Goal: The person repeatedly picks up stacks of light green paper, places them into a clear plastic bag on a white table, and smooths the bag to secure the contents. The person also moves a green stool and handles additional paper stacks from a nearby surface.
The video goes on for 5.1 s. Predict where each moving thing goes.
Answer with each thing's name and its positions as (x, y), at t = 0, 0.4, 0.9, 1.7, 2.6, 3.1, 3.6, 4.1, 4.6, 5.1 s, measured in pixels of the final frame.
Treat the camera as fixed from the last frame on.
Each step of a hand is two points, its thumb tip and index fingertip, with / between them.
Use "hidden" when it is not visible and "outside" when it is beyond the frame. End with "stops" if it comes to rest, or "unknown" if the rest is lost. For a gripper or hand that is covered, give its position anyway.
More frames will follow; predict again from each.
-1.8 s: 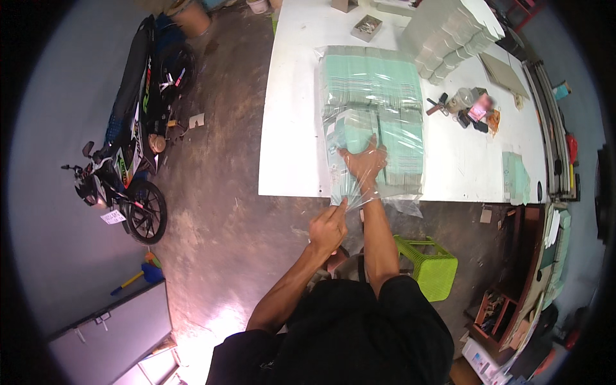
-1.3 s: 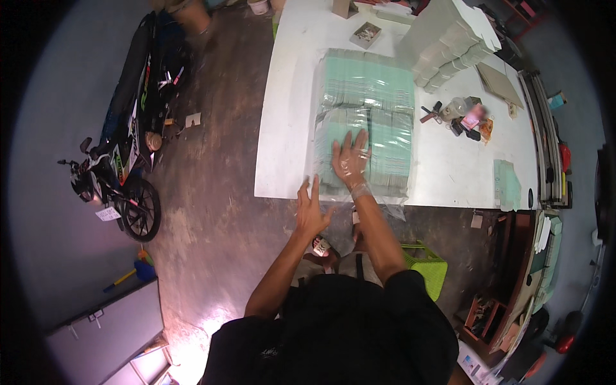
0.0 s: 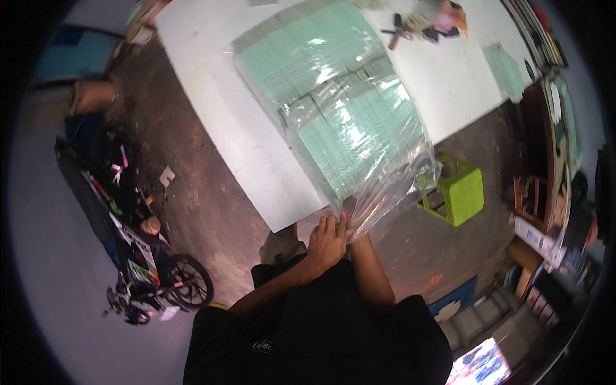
clear plastic bag of green paper stacks: (332, 106) (337, 109) (349, 115) (348, 123) (345, 109) (349, 108) (350, 108) (346, 104) (339, 92) (339, 93)
left hand: (347, 230)/(342, 209) (337, 234)/(340, 218) (326, 235)/(329, 220) (337, 246)/(341, 240) (342, 244)/(341, 237) (362, 140)/(367, 115) (368, 140)/(373, 112) (367, 143)/(373, 114) (367, 148)/(374, 119) (367, 151)/(372, 121)
right hand: (361, 197)/(367, 189) (369, 174)/(388, 169) (407, 157)/(419, 155) (361, 188)/(378, 186) (413, 141)/(422, 140) (359, 177)/(364, 170) (357, 166)/(353, 160) (350, 146)/(341, 136) (342, 130)/(329, 124) (344, 132)/(330, 127)

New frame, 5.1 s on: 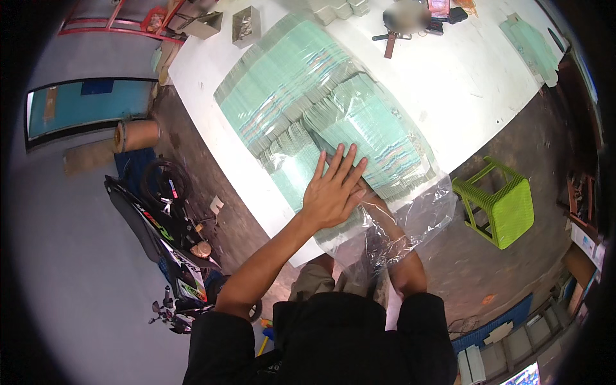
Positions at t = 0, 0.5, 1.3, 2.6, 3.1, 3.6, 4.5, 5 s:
clear plastic bag of green paper stacks: (327, 130) (331, 128) (338, 141) (330, 133) (322, 127) (321, 128) (332, 129) (328, 130)
small stack of light green paper: (528, 52) (528, 52) (528, 52) (528, 52) (525, 53) (506, 56) (481, 98) (486, 97)
left hand: (362, 193)/(363, 158) (363, 193)/(362, 156) (362, 186)/(372, 158) (336, 202)/(341, 182) (325, 221)/(339, 199) (327, 214)/(340, 193) (333, 206)/(348, 185) (333, 206)/(349, 186)
right hand: (343, 171)/(331, 165) (339, 168)/(328, 163) (344, 155)/(333, 149) (518, 124)/(525, 126) (525, 71)/(536, 63) (506, 82)/(520, 71) (481, 119)/(491, 98) (469, 112)/(484, 93)

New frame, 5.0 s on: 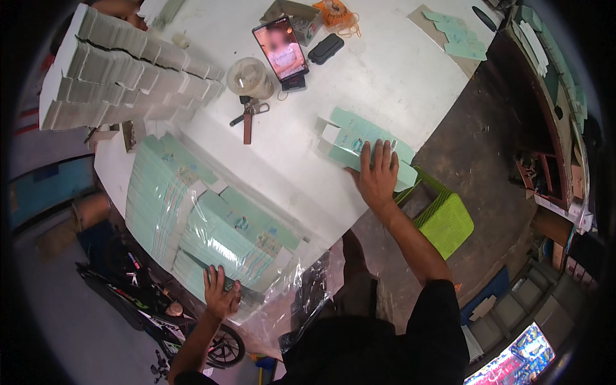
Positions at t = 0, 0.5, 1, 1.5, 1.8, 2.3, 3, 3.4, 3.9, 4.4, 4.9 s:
clear plastic bag of green paper stacks: (214, 231) (216, 229) (217, 227) (215, 239) (211, 251) (218, 261) (228, 269) stops
small stack of light green paper: (368, 149) (361, 154) (331, 175) (332, 172) (357, 301) (288, 294) (268, 295) (266, 296) (265, 302) stops
left hand: (237, 291)/(239, 279) (236, 290)/(240, 278) (240, 291)/(243, 279) (241, 282)/(245, 268) (241, 283)/(246, 269) (239, 282)/(246, 269) (235, 283)/(241, 268) (247, 293)/(241, 271) (248, 296)/(241, 273) (250, 300)/(227, 269) (245, 306)/(226, 277)
right hand: (352, 168)/(366, 143) (368, 170)/(372, 139) (348, 200)/(358, 161) (347, 187)/(363, 157) (367, 307)/(384, 286) (314, 296)/(312, 274) (285, 305)/(288, 294) (285, 310)/(286, 300) (287, 307)/(283, 292) stops

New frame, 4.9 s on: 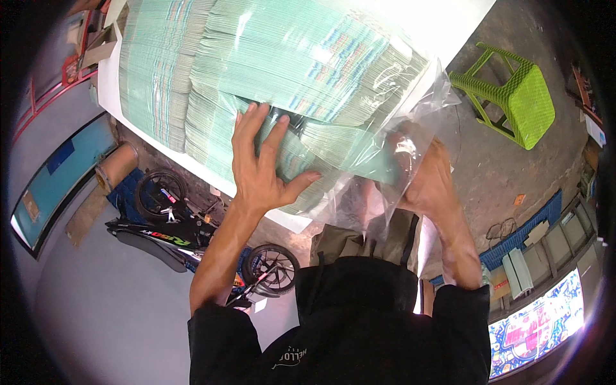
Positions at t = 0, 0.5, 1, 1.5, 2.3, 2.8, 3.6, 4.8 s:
clear plastic bag of green paper stacks: (279, 96) (277, 99) (277, 105) (273, 110) (274, 98) (247, 97) (245, 94) (261, 100)
small stack of light green paper: (356, 151) (346, 155) (341, 149) (328, 157) (338, 155) (345, 146) (336, 136) (315, 125)
left hand: (321, 172)/(282, 114) (317, 173)/(291, 126) (313, 179)/(289, 138) (320, 180)/(290, 129) (322, 180)/(316, 117) (260, 125)/(234, 84) (204, 88)/(199, 60) (220, 71)/(189, 42)
right hand: (387, 173)/(385, 132) (378, 175)/(373, 137) (379, 182)/(389, 145) (360, 180)/(362, 148) (345, 168)/(350, 130) (399, 186)/(412, 160) (393, 175)/(399, 154) (380, 170)/(386, 149)

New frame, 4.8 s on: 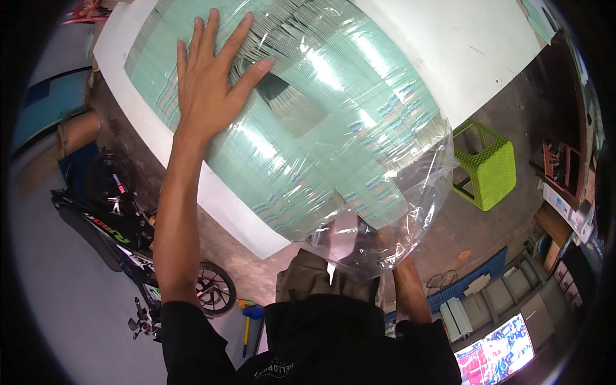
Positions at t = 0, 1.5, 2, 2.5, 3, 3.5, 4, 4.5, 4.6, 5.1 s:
clear plastic bag of green paper stacks: (298, 116) (307, 115) (323, 108) (317, 102) (291, 88) (307, 97) (293, 108) (306, 107) (311, 108) (338, 114)
small stack of light green paper: (339, 159) (318, 143) (326, 129) hidden hidden hidden hidden hidden hidden hidden
left hand: (270, 67)/(255, 21) (253, 62)/(251, 22) (311, 84)/(288, 17) (399, 126)/(401, 57) (401, 128)/(399, 60) (338, 173)/(330, 105) (343, 170)/(327, 105) (340, 167)/(327, 105) unknown
right hand: (370, 213)/(381, 195) (362, 194)/(376, 171) (377, 198)/(396, 172) (446, 171)/(441, 138) (464, 132)/(460, 105) (404, 222)/(413, 190) (312, 202)/(346, 185) (422, 174)/(416, 145) (433, 184)/(440, 162) (444, 206)/(443, 167)

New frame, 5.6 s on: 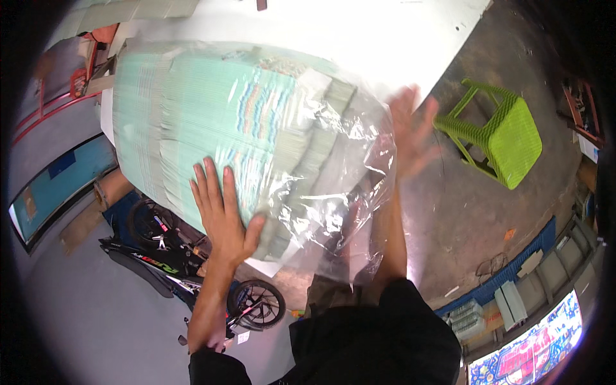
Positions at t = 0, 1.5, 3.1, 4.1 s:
clear plastic bag of green paper stacks: (252, 149) (307, 234) (293, 205) (272, 219)
left hand: (263, 213)/(224, 167) (313, 248)/(287, 219) (305, 250)/(278, 215) (305, 243)/(277, 212)
right hand: (449, 178)/(437, 126) (391, 239)/(397, 213) (410, 219)/(422, 189) unknown

